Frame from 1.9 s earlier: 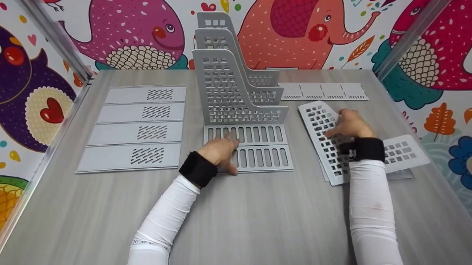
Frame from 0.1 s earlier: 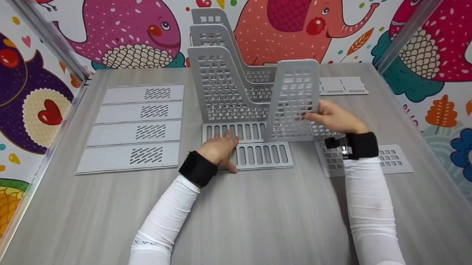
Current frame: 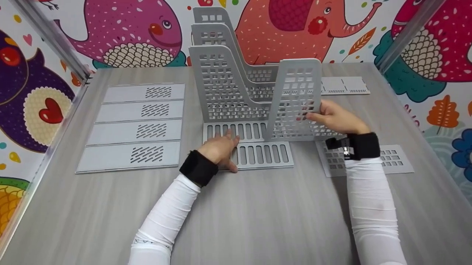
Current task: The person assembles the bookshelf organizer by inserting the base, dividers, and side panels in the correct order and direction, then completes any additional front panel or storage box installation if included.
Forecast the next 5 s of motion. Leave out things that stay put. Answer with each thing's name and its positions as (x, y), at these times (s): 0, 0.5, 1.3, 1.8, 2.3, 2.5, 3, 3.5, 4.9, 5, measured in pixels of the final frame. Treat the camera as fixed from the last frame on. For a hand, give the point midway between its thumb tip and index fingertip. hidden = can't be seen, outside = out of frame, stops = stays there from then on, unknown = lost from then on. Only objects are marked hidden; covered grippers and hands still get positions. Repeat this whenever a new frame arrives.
gray file organizer frame with slotted back: (238, 101) (238, 101) (238, 101) (238, 101) (238, 101) (238, 101) (238, 101) (239, 96) (236, 91) (236, 91)
gray L-shaped perforated divider: (297, 109) (285, 112) (267, 112) (238, 113) (230, 115) (232, 114) (230, 115) (226, 104) stops
gray L-shaped perforated side panel: (338, 160) (338, 160) (338, 160) (338, 160) (338, 160) (338, 160) (338, 160) (335, 151) (330, 130) (327, 125)
left hand: (237, 156) (238, 157) (254, 162) (261, 164) (261, 165) (261, 165) (260, 165) (261, 159) (200, 131) (202, 132)
right hand: (301, 117) (288, 121) (299, 132) (275, 132) (272, 133) (290, 137) (291, 137) (324, 132) (331, 111) (330, 108)

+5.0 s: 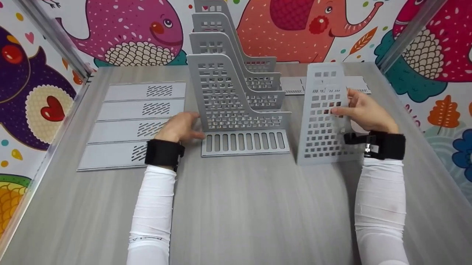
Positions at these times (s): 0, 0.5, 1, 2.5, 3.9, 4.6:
gray L-shaped perforated side panel: (326, 124) (324, 119) (328, 120) (267, 132) (246, 125) (229, 127)
left hand: (202, 131) (203, 136) (203, 139) stops
right hand: (331, 107) (330, 107) (332, 109) (261, 135) (275, 142) (269, 141)

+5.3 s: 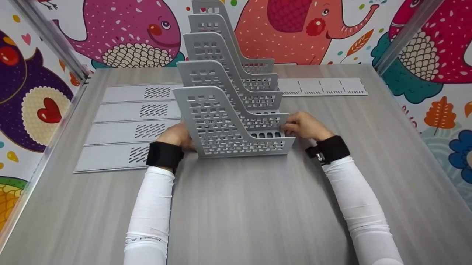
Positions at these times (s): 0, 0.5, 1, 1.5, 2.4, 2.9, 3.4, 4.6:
gray file organizer frame with slotted back: (232, 93) (229, 91) (240, 100) (263, 103) (252, 108) stops
gray L-shaped perforated divider: (214, 83) (212, 98) (235, 116) (261, 119) (258, 128) (247, 125) (246, 127) (244, 131)
gray L-shaped perforated side panel: (219, 130) (207, 134) (240, 149) (262, 152) (252, 157) stops
left hand: (199, 142) (185, 138) (153, 79) (197, 122) (188, 146) (192, 145) (193, 145) (189, 119)
right hand: (284, 134) (288, 120) (314, 102) (336, 94) (305, 90) (293, 94) (292, 94) (281, 102)

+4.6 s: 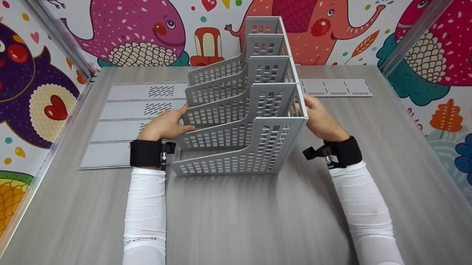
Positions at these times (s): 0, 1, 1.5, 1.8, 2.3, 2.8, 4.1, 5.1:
gray file organizer frame with slotted back: (252, 108) (289, 117) (292, 121) (302, 120) (303, 106) (300, 101) (302, 102) (323, 99)
gray L-shaped perforated divider: (245, 131) (289, 140) (292, 147) (302, 144) (304, 128) (299, 122) (302, 127) (325, 121)
gray L-shaped perforated side panel: (252, 158) (300, 169) (304, 177) (314, 177) (312, 158) (308, 150) (311, 153) (334, 149)
gray four-section vented base panel: (139, 123) (139, 123) (139, 123) (139, 123) (139, 123) (139, 123) (174, 126) (205, 127)
left hand: (192, 118) (222, 129) (221, 137) (229, 133) (229, 121) (229, 122) (202, 141) (233, 152)
right hand: (284, 102) (329, 117) (337, 127) (349, 126) (348, 111) (346, 99) (341, 99) (368, 100)

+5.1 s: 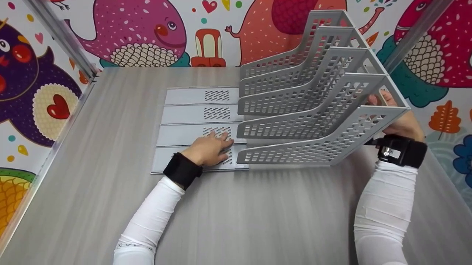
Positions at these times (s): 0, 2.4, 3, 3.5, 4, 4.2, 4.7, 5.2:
gray file organizer frame with slotted back: (321, 99) (329, 101) stops
gray L-shaped perforated divider: (323, 121) (330, 125) (328, 125) (332, 125) stops
gray L-shaped perforated side panel: (332, 149) (341, 151) (341, 151) (346, 150) stops
gray four-section vented base panel: (204, 127) hidden (220, 125) (219, 126) (218, 126) (214, 126) stops
right hand: (365, 101) (394, 92) (382, 107) (392, 112) unknown

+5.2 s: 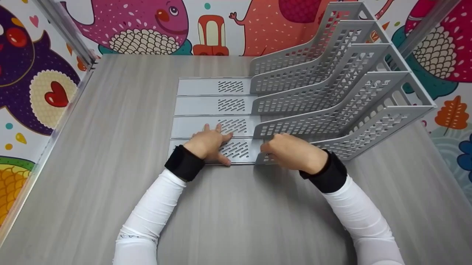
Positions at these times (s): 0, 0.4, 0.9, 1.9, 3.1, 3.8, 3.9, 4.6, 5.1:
gray L-shaped perforated side panel: (351, 145) (351, 145) (351, 145) (383, 132) stops
right hand: (269, 160) (269, 159) (269, 159) (261, 127) (255, 96) (270, 90) (268, 79) (278, 68) (279, 68)

